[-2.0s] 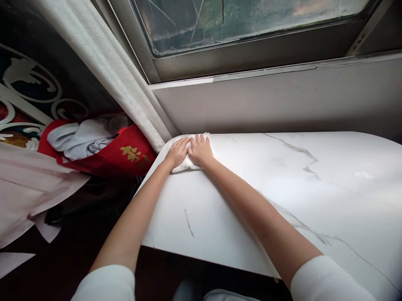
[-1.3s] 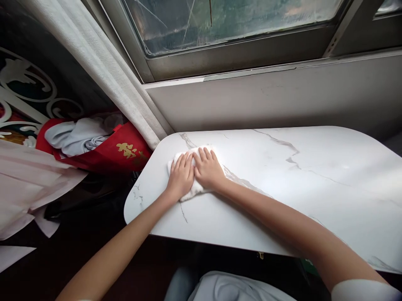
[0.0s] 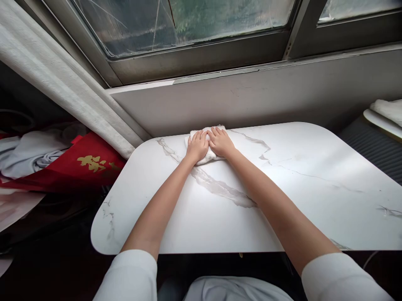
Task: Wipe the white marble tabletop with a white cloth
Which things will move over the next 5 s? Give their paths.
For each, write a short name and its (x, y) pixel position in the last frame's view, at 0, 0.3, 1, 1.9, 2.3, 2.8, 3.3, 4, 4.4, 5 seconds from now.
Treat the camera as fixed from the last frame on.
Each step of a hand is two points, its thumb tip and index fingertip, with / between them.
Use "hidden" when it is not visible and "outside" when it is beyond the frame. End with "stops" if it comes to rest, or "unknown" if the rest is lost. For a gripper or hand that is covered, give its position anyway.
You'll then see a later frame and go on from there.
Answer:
white wiping cloth: (209, 145) (214, 162) (241, 206) (247, 160) (290, 221) (270, 156) (272, 137) (352, 222) (359, 191) (306, 137)
left hand: (206, 140)/(208, 133) (214, 156)/(214, 146) (242, 198)/(241, 178) (247, 152)/(246, 142) (292, 213)/(284, 188) (270, 149)/(269, 139) (274, 132)/(271, 126) (368, 219)/(351, 189) (369, 182)/(356, 164) (310, 129)/(305, 123)
right hand: (210, 140)/(208, 131) (217, 156)/(214, 144) (245, 198)/(238, 177) (251, 153)/(247, 142) (292, 214)/(288, 187) (275, 147)/(268, 139) (277, 130)/(268, 125) (364, 217)/(355, 187) (364, 181)/(352, 161) (312, 127)/(304, 120)

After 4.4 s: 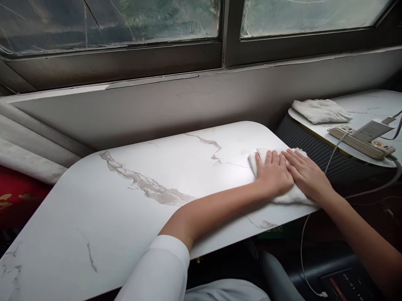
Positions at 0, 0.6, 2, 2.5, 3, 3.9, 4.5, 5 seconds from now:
white wiping cloth: (286, 176) (251, 135) (247, 161) (224, 137) (235, 176) (199, 160) (193, 148) (190, 223)
left hand: (289, 168)/(282, 154) (252, 128)/(249, 122) (248, 154)/(244, 144) (225, 132)/(223, 125) (237, 169)/(234, 155) (198, 154)/(199, 143) (192, 144)/(192, 135) (194, 218)/(192, 191)
right hand: (288, 167)/(280, 151) (254, 125)/(249, 120) (250, 152)/(245, 143) (229, 129)/(225, 124) (240, 166)/(235, 154) (202, 151)/(200, 141) (196, 142)/(194, 134) (195, 213)/(186, 188)

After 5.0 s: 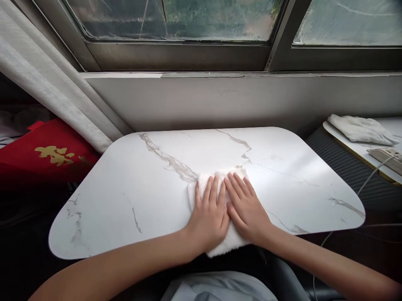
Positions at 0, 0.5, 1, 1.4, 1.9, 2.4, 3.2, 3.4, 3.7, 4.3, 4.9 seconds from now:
white wiping cloth: (223, 209) (193, 179) (187, 140) (180, 158) (165, 229) (157, 164) (137, 147) (128, 164) (108, 209) (121, 180) (156, 147)
left hand: (226, 206)/(226, 182) (195, 168)/(195, 156) (186, 132)/(189, 127) (179, 150)/(180, 142) (164, 216)/(171, 192) (156, 156)/(157, 147) (137, 142)/(141, 136) (124, 157)/(128, 147) (108, 203)/(111, 183) (117, 172)/(122, 159) (155, 140)/(158, 133)
right hand: (228, 201)/(222, 177) (198, 169)/(197, 153) (190, 133)/(189, 128) (183, 144)/(179, 142) (167, 220)/(164, 192) (160, 147)/(157, 143) (140, 137)/(142, 137) (126, 150)/(128, 148) (106, 195)/(103, 180) (111, 170)/(115, 157) (152, 138)/(156, 130)

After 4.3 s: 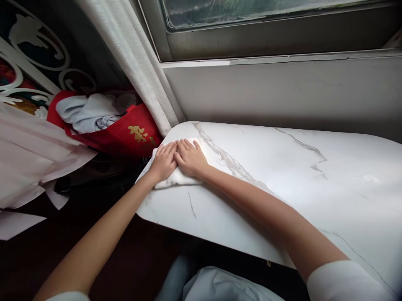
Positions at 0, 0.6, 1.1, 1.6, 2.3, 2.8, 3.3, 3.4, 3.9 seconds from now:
white wiping cloth: (178, 163) (208, 137) (214, 187) (235, 202) (260, 145) (280, 194) (308, 212) (303, 186) (303, 143)
left hand: (176, 156)/(180, 144) (209, 131)/(211, 124) (213, 178)/(214, 161) (235, 193)/(235, 172) (264, 137)/(264, 130) (289, 188)/(286, 167) (319, 204)/(315, 177) (312, 178)/(308, 159) (307, 132)/(302, 125)
right hand: (175, 153)/(177, 141) (209, 129)/(211, 121) (212, 179)/(212, 159) (235, 193)/(231, 170) (266, 134)/(263, 127) (289, 187)/(280, 166) (317, 198)/(304, 173) (312, 172)/(299, 156) (312, 135)/(305, 126)

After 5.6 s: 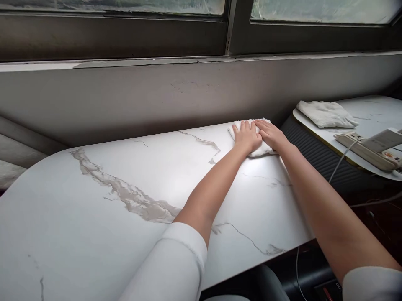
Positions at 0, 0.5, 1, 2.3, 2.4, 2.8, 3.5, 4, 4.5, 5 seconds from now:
white wiping cloth: (254, 138) (256, 140) (292, 200) (220, 139) (220, 142) (221, 183) (191, 210) (179, 144) (170, 156) (164, 255)
left hand: (256, 133)/(252, 122) (260, 135)/(254, 125) (305, 196)/(292, 172) (221, 132)/(218, 123) (220, 135)/(217, 126) (225, 174)/(225, 158) (190, 196)/(189, 174) (174, 135)/(176, 128) (168, 149)/(169, 138) (159, 244)/(166, 209)
right hand: (259, 131)/(251, 122) (262, 133)/(254, 124) (302, 194)/(295, 170) (225, 133)/(219, 123) (225, 135)/(219, 125) (228, 176)/(225, 159) (194, 204)/(190, 179) (178, 140)/(176, 129) (172, 153)/(170, 139) (161, 256)/(157, 218)

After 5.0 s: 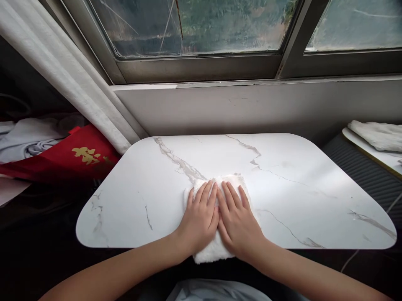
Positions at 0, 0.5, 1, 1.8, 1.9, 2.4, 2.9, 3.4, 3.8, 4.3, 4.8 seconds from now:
white wiping cloth: (218, 215) (197, 180) (194, 144) (155, 215) (150, 220) (150, 167) (157, 145) (133, 178) (113, 220) (149, 159) (169, 147)
left hand: (215, 206)/(219, 186) (197, 170)/(199, 159) (190, 137)/(193, 132) (154, 204)/(160, 184) (148, 208)/(154, 187) (149, 159)/(153, 150) (155, 139)/(160, 133) (132, 170)/(139, 159) (109, 210)/(122, 189) (147, 153)/(152, 145) (167, 141)/(171, 135)
right hand: (216, 215)/(214, 189) (201, 174)/(198, 160) (194, 140)/(193, 132) (158, 207)/(156, 185) (152, 213)/(148, 190) (148, 162)/(152, 150) (155, 141)/(159, 133) (130, 174)/(137, 159) (96, 227)/(115, 194) (147, 154)/(150, 144) (168, 143)/(171, 135)

